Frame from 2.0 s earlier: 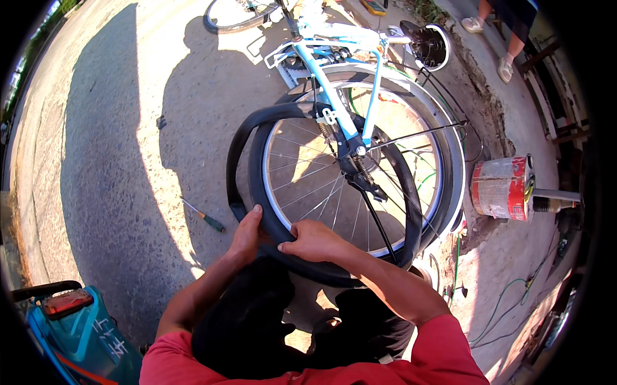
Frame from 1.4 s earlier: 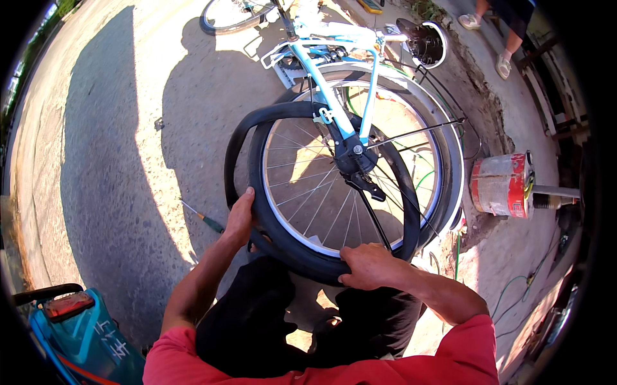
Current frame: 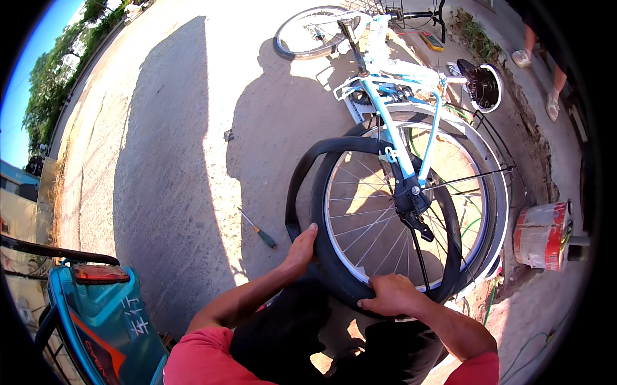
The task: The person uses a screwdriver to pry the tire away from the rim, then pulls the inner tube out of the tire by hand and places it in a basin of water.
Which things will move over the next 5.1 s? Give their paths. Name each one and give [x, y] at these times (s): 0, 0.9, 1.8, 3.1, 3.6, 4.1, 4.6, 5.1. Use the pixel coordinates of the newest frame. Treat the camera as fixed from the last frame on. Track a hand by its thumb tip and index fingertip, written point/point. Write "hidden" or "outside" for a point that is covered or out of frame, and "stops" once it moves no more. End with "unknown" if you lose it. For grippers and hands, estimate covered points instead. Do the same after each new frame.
bicycle rear wheel with black tire: [405, 204] [399, 219] [432, 223] [421, 215] [413, 216] [422, 218] [440, 220] [425, 217]
left hand: [310, 223]/[324, 233] [309, 214]/[322, 223] [346, 216]/[351, 221] [326, 216]/[337, 222] [313, 229]/[326, 234] [322, 243]/[336, 248] [337, 217]/[348, 223] [322, 228]/[332, 234]
right hand: [361, 303]/[376, 292] [368, 319]/[383, 306] [397, 299]/[399, 291] [393, 315]/[397, 303] [341, 301]/[356, 290] [357, 306]/[368, 294] [396, 319]/[400, 307] [389, 325]/[397, 311]

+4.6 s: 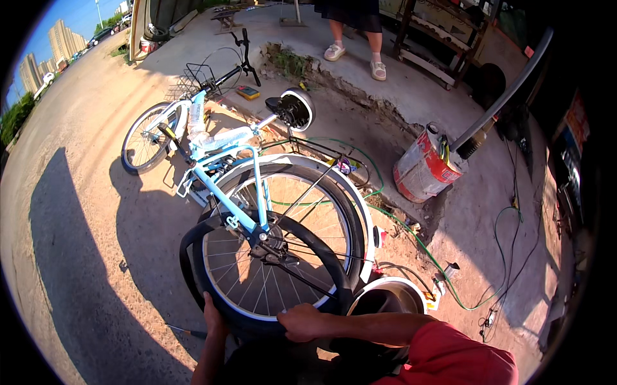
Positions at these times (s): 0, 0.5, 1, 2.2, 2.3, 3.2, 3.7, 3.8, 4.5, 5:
bicycle rear wheel with black tire: [275, 246] [263, 252] [256, 263] [252, 265] [253, 265] [255, 263] [252, 263] [251, 264] [246, 269] [288, 246]
left hand: [204, 292]/[220, 290] [205, 304]/[219, 303] [210, 316]/[225, 313] [199, 307]/[211, 308] [199, 307]/[212, 308] [200, 304]/[214, 305] [201, 308]/[217, 306] [204, 311]/[220, 310] [189, 302]/[206, 303] [216, 285]/[225, 284]
right hand: [289, 331]/[288, 321] [288, 338]/[289, 325] [283, 349]/[289, 333] [277, 346]/[283, 330] [274, 346]/[280, 331] [294, 339]/[297, 327] [268, 346]/[273, 332] [260, 346]/[265, 331] [288, 344]/[287, 329] [301, 320]/[300, 316]

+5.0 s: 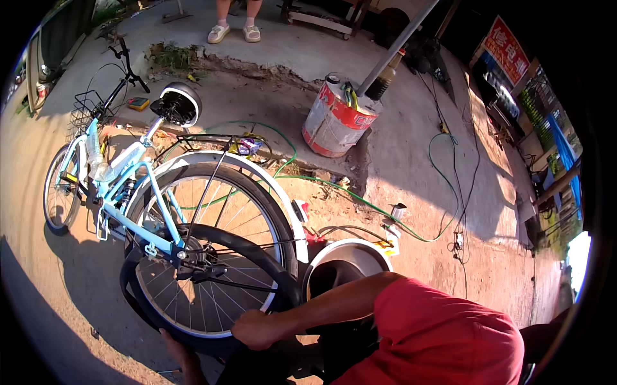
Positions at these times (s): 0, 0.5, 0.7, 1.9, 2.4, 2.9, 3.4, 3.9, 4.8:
bicycle rear wheel with black tire: [207, 258] [226, 250] [221, 250] [189, 269] [176, 292] [175, 290] [178, 298] [174, 292] [180, 289]
left hand: [159, 327]/[170, 319] [191, 295]/[179, 283] [306, 324]/[316, 277] [157, 342]/[171, 342] [151, 346]/[166, 340] [153, 352]/[169, 344] [149, 349]/[164, 341] [153, 349]/[167, 343] [154, 348]/[169, 338]
right hand: [254, 339]/[251, 334] [279, 320]/[274, 316] [280, 321]/[272, 317] [250, 334]/[246, 325] [242, 367]/[239, 352] [213, 380]/[217, 359] [250, 360]/[243, 348] [234, 372]/[232, 353] [250, 362]/[242, 346]

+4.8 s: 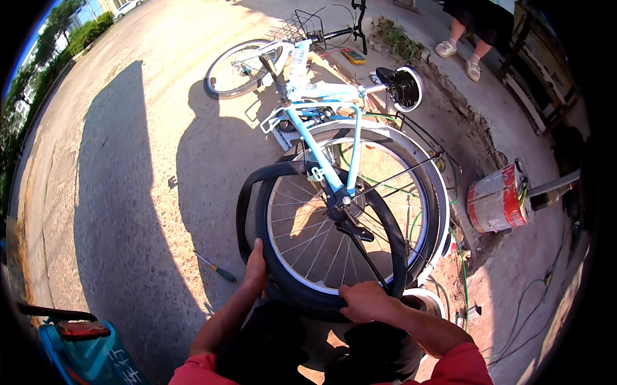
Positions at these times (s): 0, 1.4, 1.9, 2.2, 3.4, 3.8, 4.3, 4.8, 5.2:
bicycle rear wheel with black tire: [343, 218] [335, 212] [339, 220] [345, 220] [355, 205] [387, 209] [405, 218] [392, 234] [421, 222]
light blue bicycle: [307, 137] [307, 137] [307, 137] [307, 137] [307, 137] [307, 137] [307, 137] [324, 154] [352, 139]
black inner tube: [287, 167] [287, 167] [287, 167] [287, 167] [287, 167] [287, 167] [287, 167] [381, 201] [419, 180]
left hand: [255, 237]/[271, 242] [257, 243]/[273, 247] [289, 235]/[270, 239] [291, 238]/[282, 239] [323, 263]/[327, 251] [370, 277]/[373, 270] [414, 276]/[409, 273] [418, 287]/[415, 292] [458, 248]/[453, 261]
right hand: [342, 310]/[346, 295] [298, 289]/[306, 277] [313, 275]/[314, 270] [322, 269]/[324, 265] [330, 266]/[334, 261] [391, 277]/[392, 268] [440, 270]/[427, 270] [439, 258]/[435, 256] [468, 223]/[460, 224]

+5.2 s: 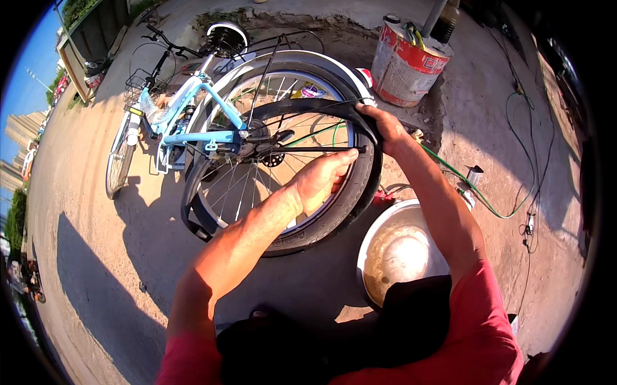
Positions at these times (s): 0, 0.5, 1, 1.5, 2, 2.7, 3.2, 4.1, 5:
bicycle rear wheel with black tire: [281, 159] [298, 163] [303, 173] [312, 178] [310, 181] [288, 181] [307, 184] [302, 189] [301, 185]
light blue bicycle: [188, 137] [218, 141] [232, 153] [247, 157] [248, 160] [218, 156] [242, 156] stops
black inner tube: [299, 106] [322, 113] [324, 127] [335, 133] [330, 132] [307, 132] [323, 138] [322, 140] [318, 139]
left hand: [352, 149]/[369, 168] [357, 155]/[373, 166] [350, 194]/[359, 190] [343, 237]/[342, 225] [309, 264]/[301, 253] [331, 234]/[328, 230] [349, 225]/[350, 217] [292, 277]/[289, 264] [342, 239]/[341, 224]
right hand: [358, 104]/[352, 113] [372, 164]/[360, 188] [365, 140]/[349, 150] [363, 144]/[352, 154] [361, 143]/[351, 153] [355, 149]/[340, 159] [354, 154]/[343, 168] [349, 154]/[340, 166] [347, 159]/[341, 171]

